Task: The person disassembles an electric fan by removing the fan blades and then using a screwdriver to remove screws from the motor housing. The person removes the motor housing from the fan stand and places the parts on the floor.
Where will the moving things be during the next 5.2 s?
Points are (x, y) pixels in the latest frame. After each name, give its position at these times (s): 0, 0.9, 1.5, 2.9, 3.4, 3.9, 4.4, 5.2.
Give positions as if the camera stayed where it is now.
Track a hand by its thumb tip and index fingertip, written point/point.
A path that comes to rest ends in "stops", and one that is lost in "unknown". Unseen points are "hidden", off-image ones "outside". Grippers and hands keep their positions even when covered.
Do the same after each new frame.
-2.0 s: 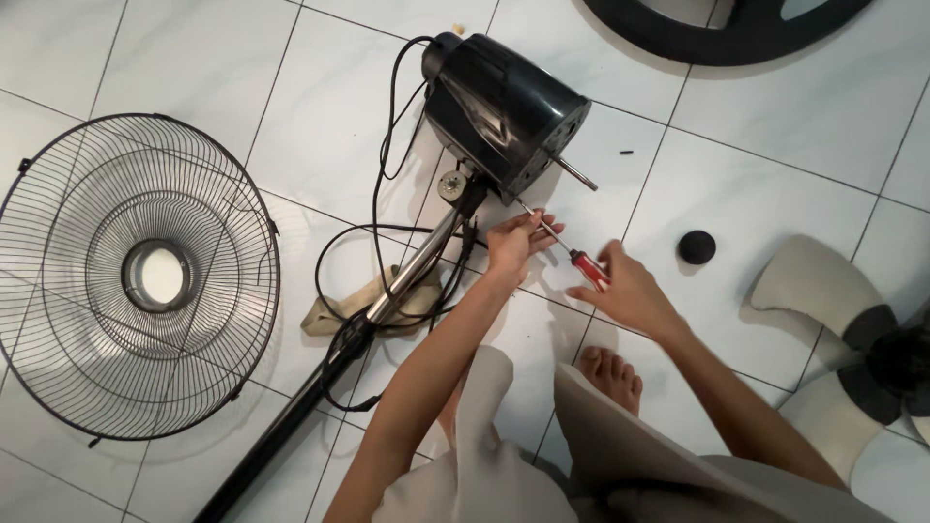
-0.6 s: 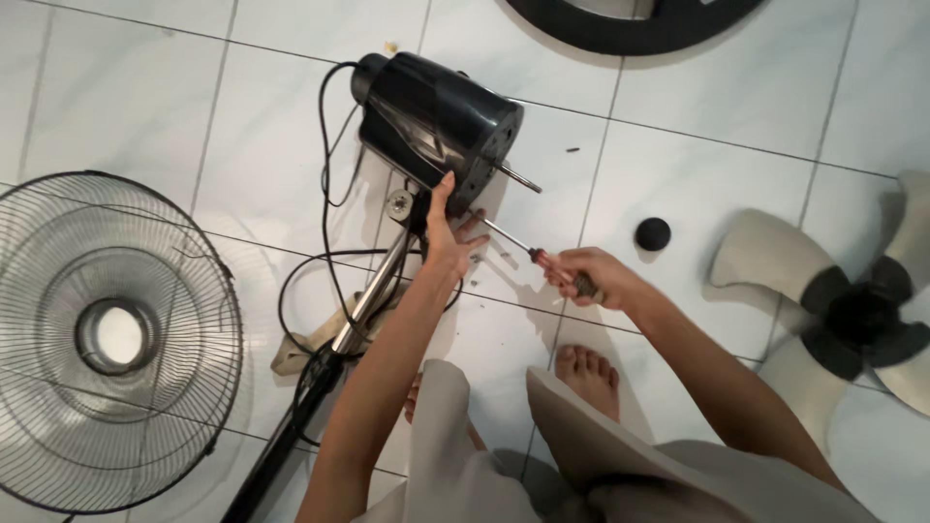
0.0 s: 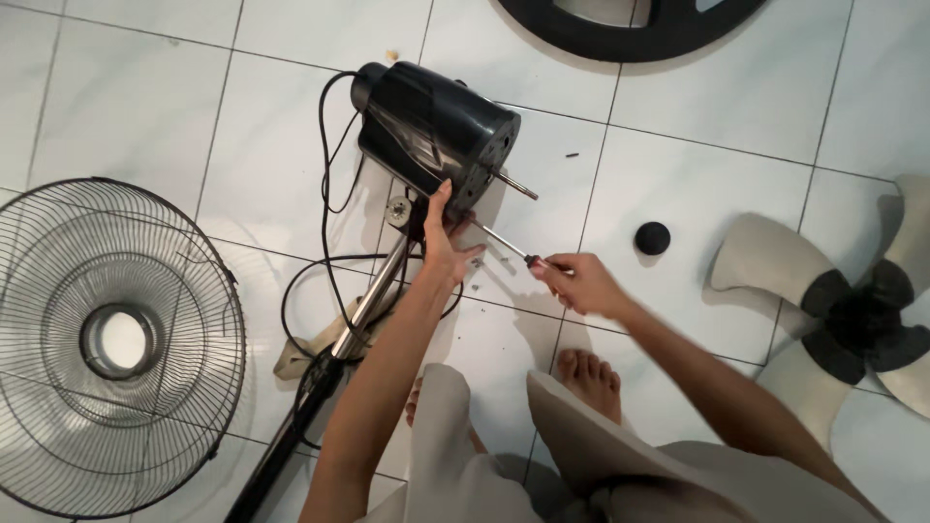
screwdriver with red and white striped handle: (535, 261) (537, 253) (541, 255) (541, 263) (542, 253) (545, 247) (544, 257) (554, 256)
right hand: (536, 264)/(542, 271) (537, 260)/(546, 268) (537, 258)/(547, 276) (531, 270)/(541, 276) (528, 258)/(542, 263) (531, 264)/(546, 257) (528, 238)/(535, 268) (526, 245)/(534, 266)

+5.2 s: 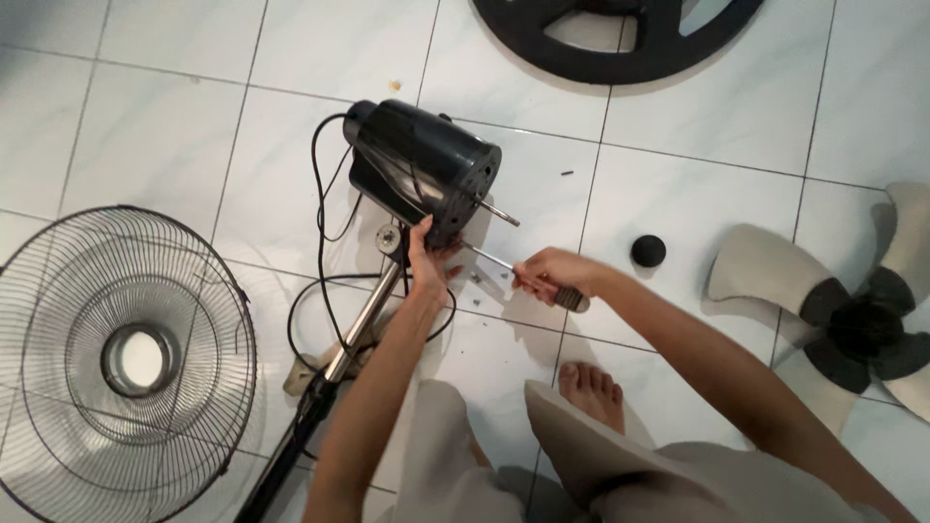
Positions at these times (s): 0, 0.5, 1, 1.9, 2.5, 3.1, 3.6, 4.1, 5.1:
black fan motor housing with pole and cord: (421, 167) (419, 177) (424, 171) (420, 160) (508, 78) outside (558, 24) (521, 45) (521, 54)
screwdriver with red and white striped handle: (523, 272) (511, 262) (517, 260) (658, 286) stops
left hand: (428, 221)/(447, 220) (424, 228)/(451, 233) (428, 219)/(460, 224) (403, 285)/(374, 305) (439, 280)/(413, 313) (491, 276)/(471, 319) (474, 286)/(463, 326) (456, 281)/(454, 320) (462, 285)/(454, 325)
right hand: (515, 262)/(525, 282) (501, 271)/(514, 278) (506, 262)/(518, 290) (517, 267)/(523, 248) (573, 160)/(457, 145) (623, 116)/(542, 79) (642, 114)/(578, 78) (602, 132)/(542, 111) (588, 145)/(536, 134)

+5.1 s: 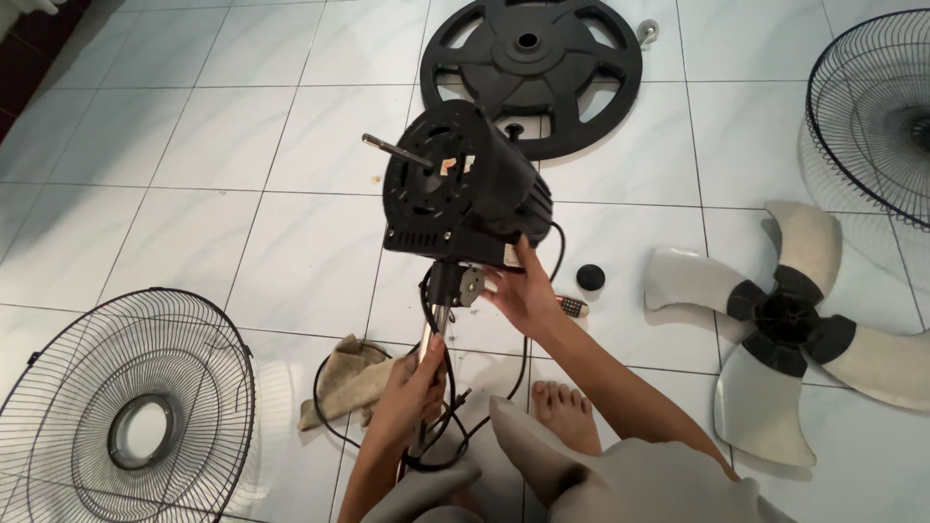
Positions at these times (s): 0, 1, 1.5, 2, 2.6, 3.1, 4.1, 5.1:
black fan motor housing with pole and cord: (465, 189) (447, 218) (440, 216) (464, 210) (470, 212) (483, 220) (479, 241) (477, 284)
left hand: (439, 340)/(436, 378) (440, 394)/(413, 422) (445, 394)/(418, 421) (466, 396)/(441, 422) (469, 397)/(445, 426) (476, 400)/(446, 427) (468, 428)/(452, 444) (455, 467)/(441, 452)
right hand: (522, 241)/(489, 241) (490, 155)/(509, 170) (506, 166)/(484, 152) (559, 157)/(517, 157) (558, 159)/(512, 153) (508, 317)/(561, 188) (533, 311)/(570, 199) (547, 244)/(532, 216)

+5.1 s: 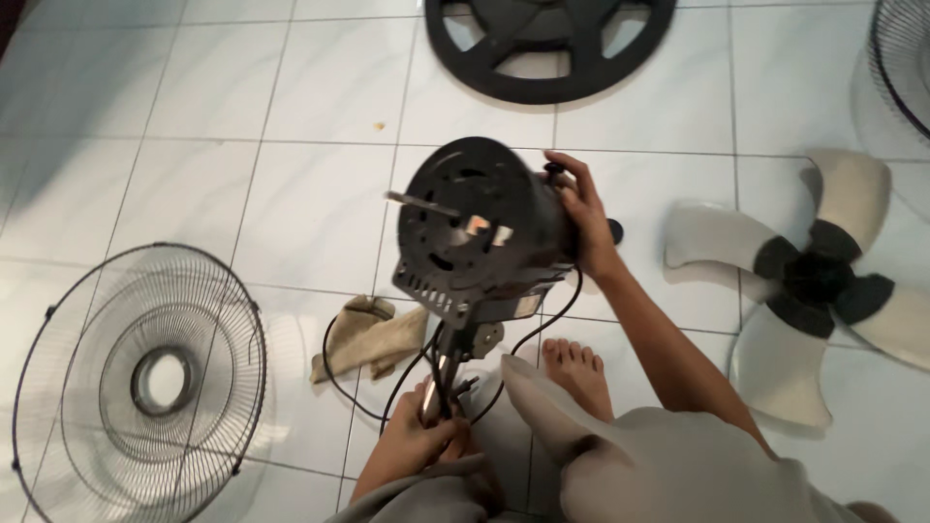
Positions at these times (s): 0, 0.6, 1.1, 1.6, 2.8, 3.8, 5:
black fan motor housing with pole and cord: (487, 235) (525, 241) (483, 237) (466, 226) (406, 190) (320, 222) (340, 223)
left hand: (461, 420)/(447, 404) (471, 429)/(456, 429) (466, 423)/(452, 426) (461, 416)/(445, 421) (399, 371)/(382, 379) (344, 362)/(325, 373) (363, 340)/(349, 353)
right hand: (569, 192)/(552, 158) (594, 190)/(563, 152) (486, 341)/(530, 193) (473, 302)/(498, 231) (478, 208)/(481, 186) (362, 202)/(386, 179) (591, 328)/(586, 327)

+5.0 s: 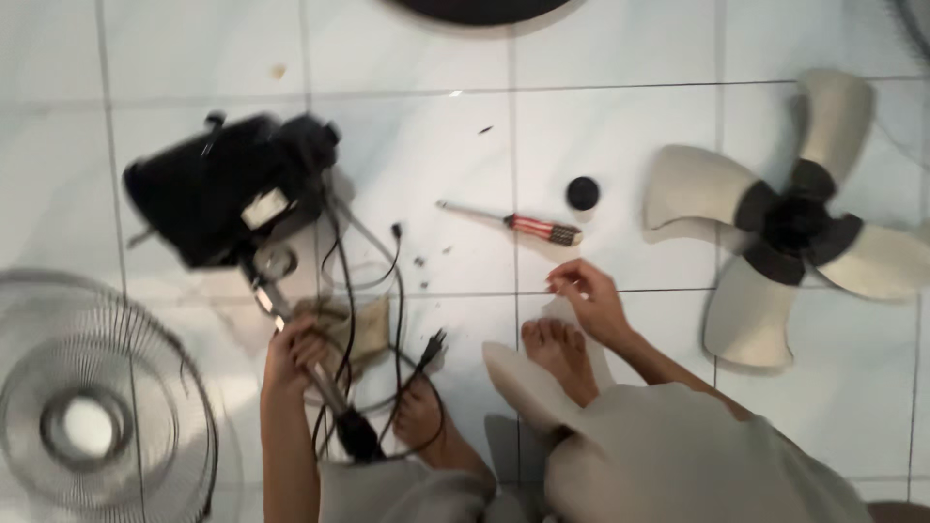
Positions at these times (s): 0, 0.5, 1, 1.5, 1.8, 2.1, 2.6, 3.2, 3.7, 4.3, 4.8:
black fan motor housing with pole and cord: (230, 189) (232, 189) (232, 180) (234, 173) (234, 173) (238, 174) (243, 181) (214, 166) (201, 199) (215, 179) (124, 204)
left hand: (306, 319)/(293, 337) (308, 315)/(296, 333) (305, 311)/(295, 323) (312, 309)/(260, 314) (287, 277)/(182, 264) (278, 265)/(204, 246) (267, 271)/(220, 252) (275, 276)/(276, 282) (285, 287)/(296, 293) (288, 291)/(285, 286) (218, 317)/(93, 274)
right hand: (559, 280)/(554, 277) (480, 299)/(478, 293) (478, 294)/(475, 290) (477, 289)/(474, 285) (479, 291)/(476, 286) (482, 292)/(479, 287) (468, 291)/(463, 281) (296, 214)/(277, 139) (273, 254)/(225, 173) (287, 232)/(281, 163) (307, 201)/(306, 163)

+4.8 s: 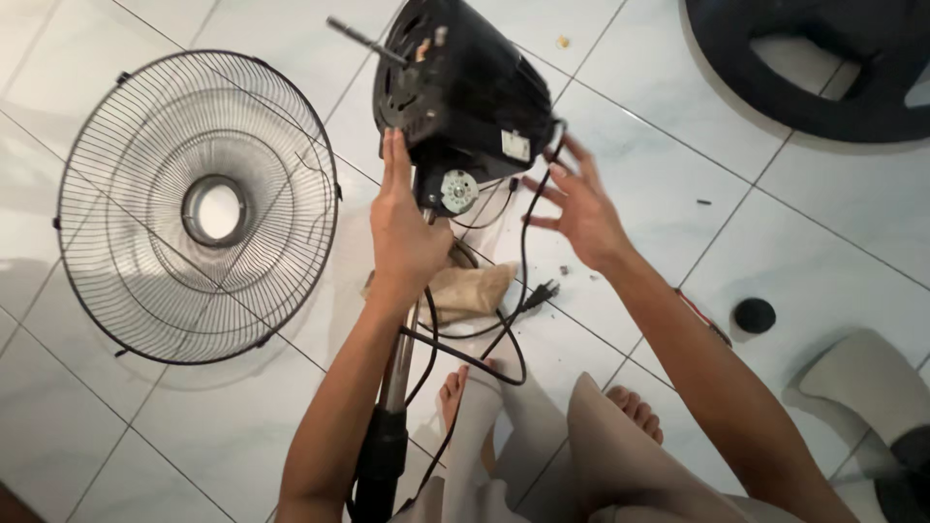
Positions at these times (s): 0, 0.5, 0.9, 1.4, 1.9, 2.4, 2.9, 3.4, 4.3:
black fan motor housing with pole and cord: (461, 93) (505, 121) (517, 162) (500, 185) (492, 186) (491, 195) (495, 226) (495, 221) (488, 211)
left hand: (434, 216)/(395, 130) (454, 255)/(474, 180) (500, 288)/(395, 228) (475, 271)/(462, 252) (470, 249)/(474, 255) (467, 256)/(473, 265) (464, 300)/(460, 306) (468, 307)/(470, 324) (451, 271)/(469, 299)
right hand: (559, 170)/(562, 138) (516, 190)/(533, 175) (524, 233)/(517, 211) (507, 262)/(509, 232) (499, 269)/(504, 235) (539, 260)/(533, 231) (521, 253)/(537, 179) (517, 242)/(530, 172) (662, 300)/(667, 289)

